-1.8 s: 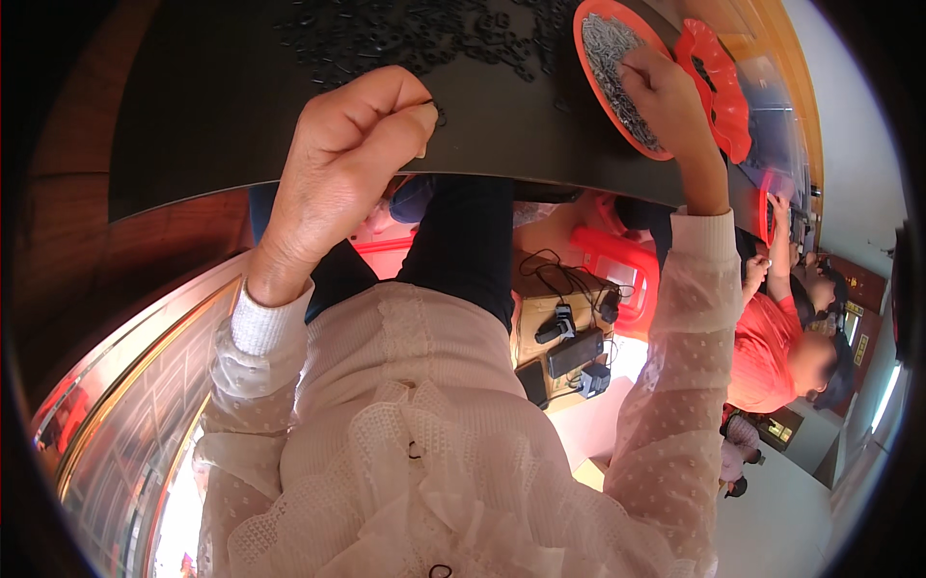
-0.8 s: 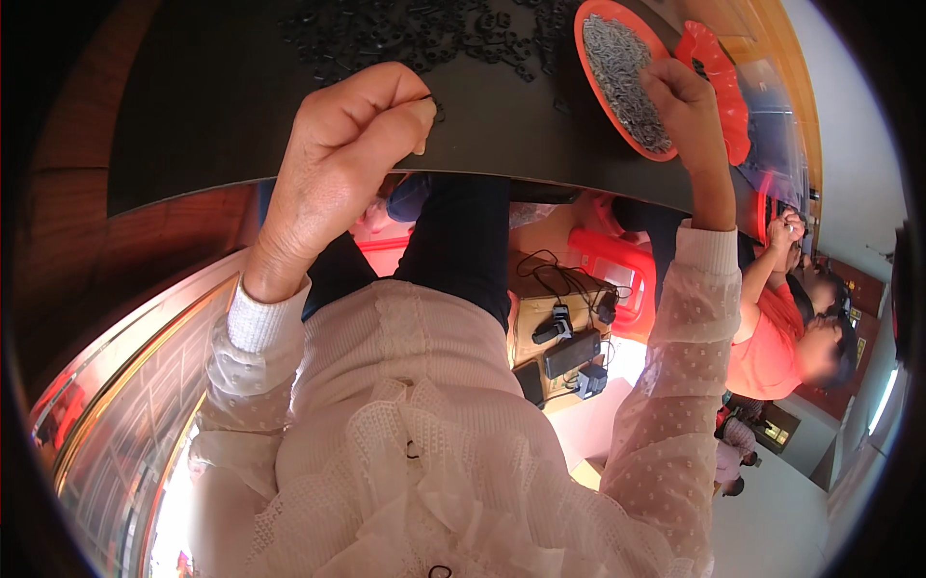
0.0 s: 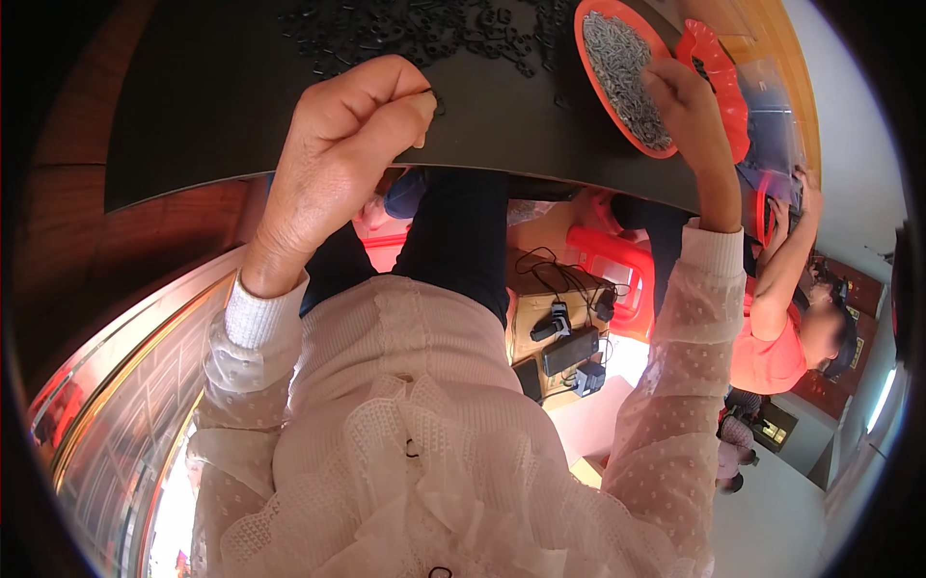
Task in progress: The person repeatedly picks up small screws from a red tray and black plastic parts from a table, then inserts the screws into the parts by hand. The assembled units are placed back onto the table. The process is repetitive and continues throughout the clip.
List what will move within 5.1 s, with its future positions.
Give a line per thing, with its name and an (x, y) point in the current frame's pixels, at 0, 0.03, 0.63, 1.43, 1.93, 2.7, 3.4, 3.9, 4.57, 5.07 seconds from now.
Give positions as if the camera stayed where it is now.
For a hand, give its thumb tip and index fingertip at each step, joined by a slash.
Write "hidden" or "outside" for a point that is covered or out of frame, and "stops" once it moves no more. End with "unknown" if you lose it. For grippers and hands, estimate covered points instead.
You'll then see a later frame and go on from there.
small black plastic ring plunger: (438, 103) (438, 103) (438, 97) (437, 99) (436, 99) (434, 100) (434, 101) (437, 98) (435, 95) (432, 78)
left hand: (418, 107)/(422, 124) (418, 107)/(423, 123) (419, 100)/(423, 120) (416, 102)/(420, 122) (416, 101)/(420, 120) (415, 101)/(420, 121) (416, 98)/(423, 117) (415, 98)/(423, 118) (416, 96)/(419, 118) (424, 84)/(427, 105)
right hand: (643, 75)/(646, 77) (641, 77)/(644, 80) (643, 74)/(645, 81) (629, 89)/(625, 83) (639, 80)/(641, 80) (640, 84)/(637, 79) (643, 59)/(636, 72) (637, 49)/(653, 75) (639, 43)/(658, 77) (493, 6)/(507, 56)

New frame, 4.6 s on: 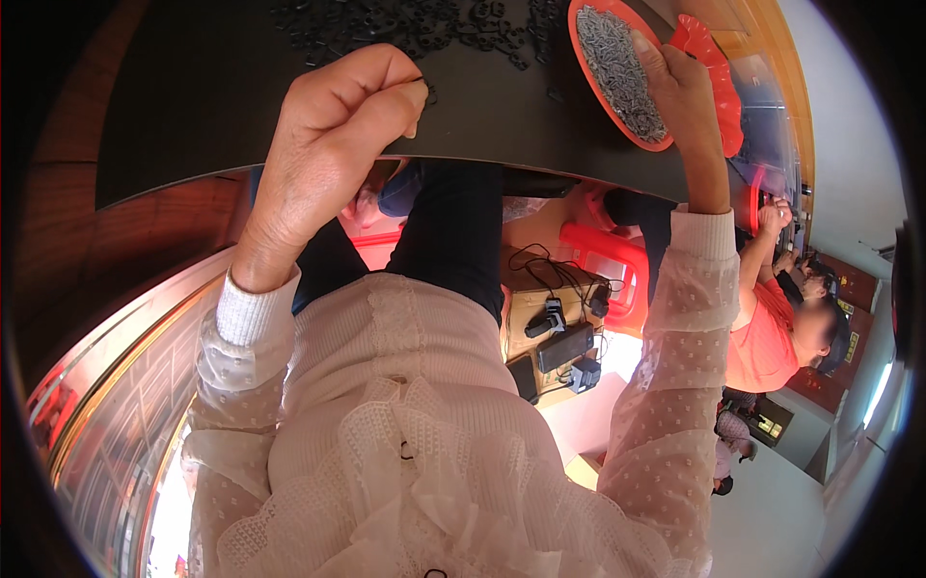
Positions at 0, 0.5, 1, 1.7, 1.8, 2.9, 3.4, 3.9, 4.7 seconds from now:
small black plastic ring plunger: (430, 91) (427, 74) (418, 61) (408, 61) (411, 62) (409, 96) (421, 116) (413, 121) (400, 110)
small metal spring: hidden hidden (428, 52) hidden hidden hidden (433, 107) (430, 117) (412, 97)
left hand: (411, 92)/(414, 114) (420, 80)/(422, 101) (406, 67)/(415, 86) (397, 65)/(407, 83) (396, 65)/(407, 83) (397, 99)/(398, 124) (405, 112)/(406, 133) (405, 126)/(401, 137) (374, 105)/(397, 120)
right hand: (634, 40)/(652, 74) (489, 2)/(502, 53) outside/(431, 44) (405, 15)/(423, 54) (406, 17)/(424, 54) (414, 86)/(436, 93) (453, 48)/(457, 52) (400, 49)/(410, 25) (413, 67)/(418, 89)

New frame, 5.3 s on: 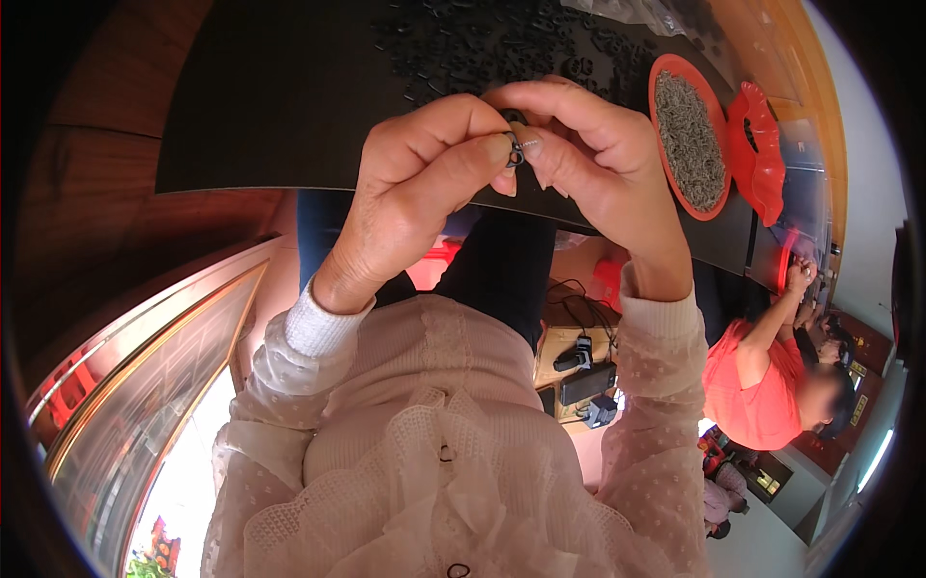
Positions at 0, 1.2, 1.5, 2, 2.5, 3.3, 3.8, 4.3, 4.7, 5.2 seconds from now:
small black plastic ring plunger: (515, 153) (490, 118) (488, 113) (513, 139) (524, 140) (529, 136) (528, 135) (528, 128) (539, 139) (536, 149)
small metal spring: (530, 144) (503, 103) (501, 98) (527, 129) (534, 133) (536, 128) hidden hidden hidden hidden
black oval plastic housing: (514, 117) hidden hidden (554, 119) (549, 125) (548, 124) (536, 122) (540, 114) (546, 123) (543, 138)
left hand: (491, 142)/(516, 153) (452, 103)/(487, 122) (454, 100)/(490, 115) (490, 130)/(508, 147) (508, 128)/(516, 155) (513, 124)/(523, 148) (511, 120)/(524, 142) (509, 119)/(524, 134) (514, 129)/(527, 140) (526, 122)/(530, 148)
right hand: (520, 134)/(506, 114) (525, 116)/(497, 138) (529, 103)/(500, 154) (572, 100)/(541, 103) (557, 107)/(541, 104) (558, 110)/(549, 110) (540, 108)/(536, 110) (511, 149)/(557, 114) (512, 159)/(548, 100) (518, 167)/(536, 112)

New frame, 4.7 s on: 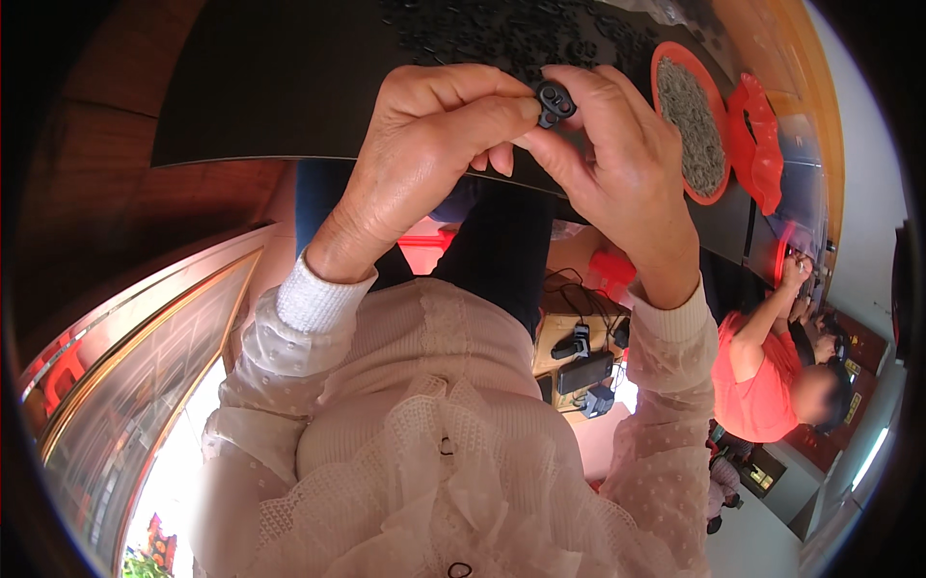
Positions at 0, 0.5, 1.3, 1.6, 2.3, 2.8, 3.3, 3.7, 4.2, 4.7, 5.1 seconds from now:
black oval plastic housing: (554, 101) (551, 116) (550, 135) (551, 137) (540, 154) (540, 145) (534, 143) (759, 129) hidden hidden hidden
left hand: (523, 105)/(535, 118) (535, 98)/(538, 125) (527, 118)/(520, 148) (533, 140)/(524, 149) (518, 136)/(506, 165) (524, 129)/(510, 155) (511, 121)/(506, 150) (550, 140)/(516, 169) (539, 144)/(519, 167) outside outside
right hand: (519, 137)/(557, 79) (525, 145)/(545, 91) (513, 164)/(569, 129) (516, 168)/(570, 138) (503, 183)/(566, 164) (506, 187)/(561, 146) (523, 170)/(562, 155) (763, 137)/(747, 130) (683, 141)/(683, 127) (544, 144)/(550, 134) (534, 147)/(547, 138)

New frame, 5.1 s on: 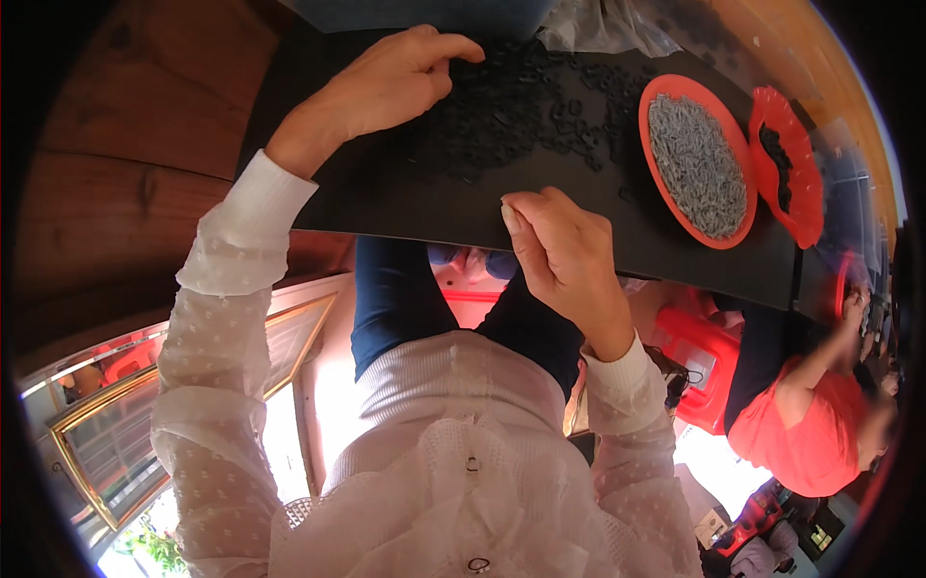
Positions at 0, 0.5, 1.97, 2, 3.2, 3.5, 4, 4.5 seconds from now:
left hand: (431, 77)/(468, 51) (448, 71)/(475, 50) (426, 61)/(455, 45) (431, 65)/(460, 50) (490, 53)/(522, 34) (509, 53)/(537, 35) (506, 51)/(530, 36) (499, 52)/(523, 44)

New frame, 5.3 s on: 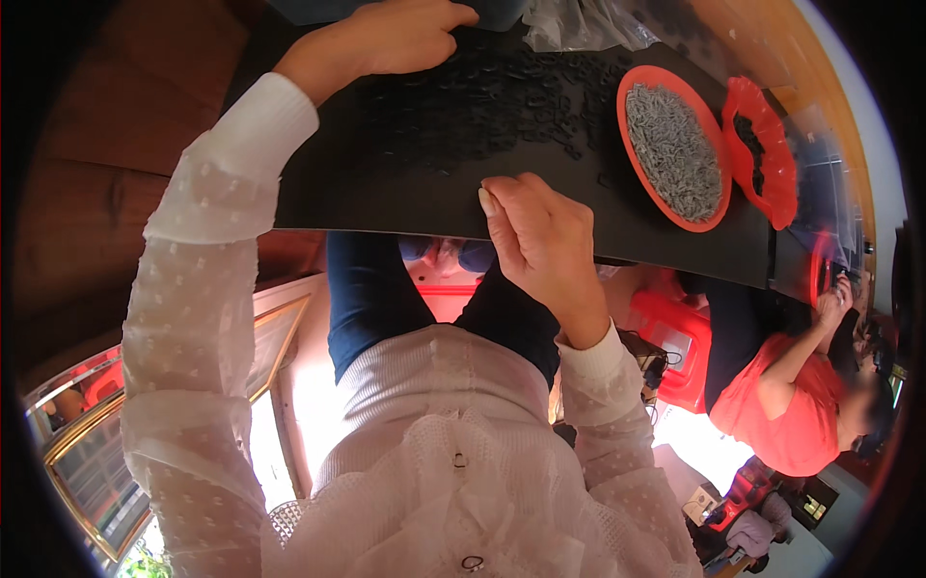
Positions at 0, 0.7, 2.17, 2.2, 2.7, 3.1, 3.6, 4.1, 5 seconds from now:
small black plastic ring plunger: hidden hidden (504, 145) (497, 146) (494, 176) (492, 206) (521, 203) (529, 201) (527, 194)
left hand: (434, 40)/(461, 21) (475, 268)/(489, 252) (485, 246)/(454, 247) (485, 247)/(453, 248) (482, 235)/(458, 239) (481, 236)/(481, 223) (509, 204)/(505, 210) (516, 200)/(515, 211) (516, 195)/(517, 207)
right hand: (485, 202)/(497, 196) (544, 141)/(544, 126) (510, 153)/(502, 131) (507, 158)/(500, 136) (504, 152)/(508, 142) (500, 214)/(512, 213) (608, 183)/(607, 163) (681, 149)/(688, 148) (672, 146)/(680, 144)

